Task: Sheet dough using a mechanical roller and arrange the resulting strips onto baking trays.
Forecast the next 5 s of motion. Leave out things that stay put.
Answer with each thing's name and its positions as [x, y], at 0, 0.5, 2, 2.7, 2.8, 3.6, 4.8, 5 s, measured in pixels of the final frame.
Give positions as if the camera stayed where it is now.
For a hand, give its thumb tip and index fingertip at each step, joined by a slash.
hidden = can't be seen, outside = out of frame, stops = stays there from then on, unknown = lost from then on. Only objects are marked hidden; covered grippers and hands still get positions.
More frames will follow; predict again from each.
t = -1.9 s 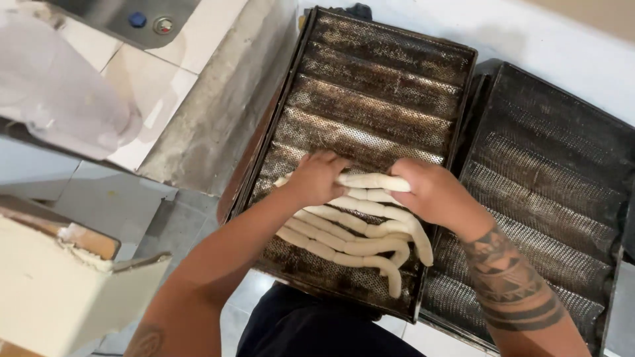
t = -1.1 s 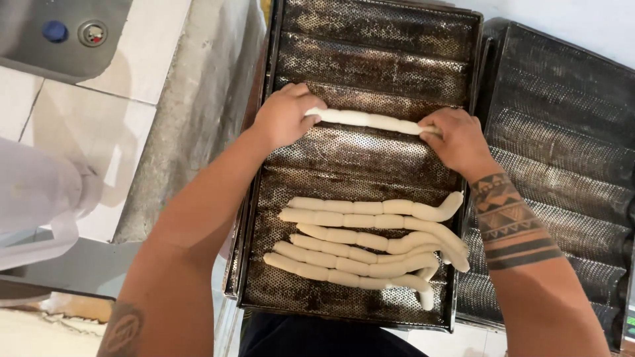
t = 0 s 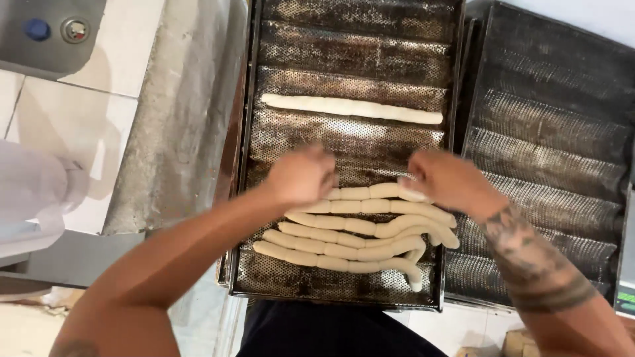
dough strip: [365, 192] [372, 177] [357, 65] stops
dough strip: [365, 206] [365, 206] [361, 202] [370, 47] [370, 31] [359, 24] stops
dough strip: [369, 228] [369, 228] [369, 228] [369, 228] [369, 228] [369, 228] [347, 157] [347, 153]
left hand: [333, 177]/[327, 167] [334, 197]/[328, 180] [314, 217]/[306, 193] [312, 55]/[316, 43] [311, 29]/[315, 15] [313, 36]/outside [281, 155]/[288, 144] [286, 149]/[291, 140]
right hand: [400, 181]/[410, 171] [420, 193]/[419, 184] [408, 205]/[410, 194] [435, 60]/[434, 58] [429, 39]/[428, 35] [402, 52]/[414, 18] [402, 170]/[403, 158] [405, 165]/[404, 154]

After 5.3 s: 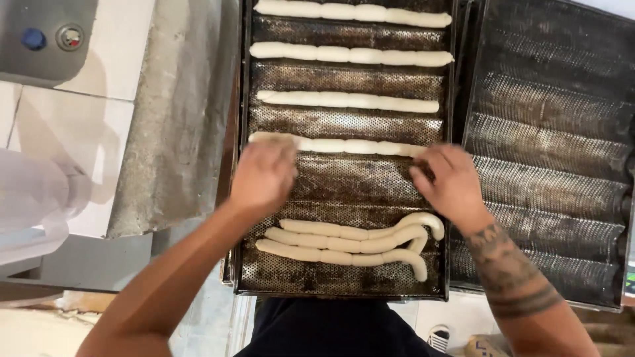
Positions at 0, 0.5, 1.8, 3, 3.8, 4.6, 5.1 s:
dough strip: [357, 233] [369, 237] [356, 192] [350, 186] stops
dough strip: [347, 245] [347, 245] [347, 245] [352, 240] [349, 219] stops
dough strip: [343, 258] [343, 258] [343, 258] [343, 258] [348, 250] [350, 245] [352, 238]
left hand: [292, 170]/[299, 155] [321, 247]/[318, 226] [290, 190]/[297, 178] [294, 236]/[297, 221] [286, 231]/[284, 218] [287, 236]/[288, 225] [309, 258]/[302, 228]
right hand: [411, 173]/[413, 162] [409, 251]/[418, 232] [425, 191]/[426, 183] [416, 248]/[413, 232] [400, 244]/[408, 229] [414, 243]/[414, 234] [409, 260]/[414, 233]

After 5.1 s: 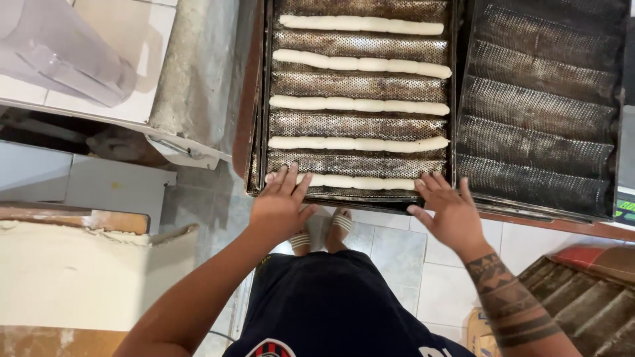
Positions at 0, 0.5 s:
left hand: [316, 205]/[310, 175] [308, 165]/[302, 157]
right hand: [411, 206]/[416, 181] [408, 185]/[415, 163]

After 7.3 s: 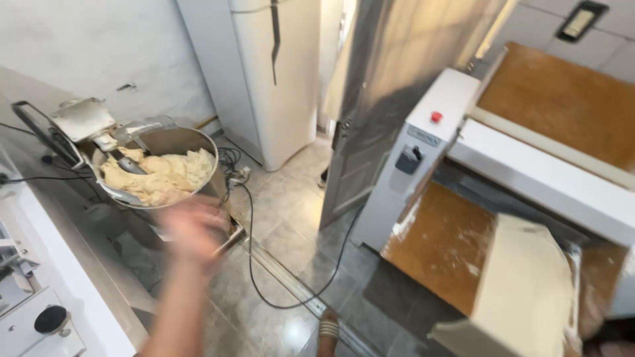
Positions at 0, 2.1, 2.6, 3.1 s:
left hand: [185, 191]/[200, 196] [58, 52]/[66, 61] [88, 236]/[92, 247] outside
right hand: [560, 289]/[527, 282] [135, 74]/[136, 76] unknown

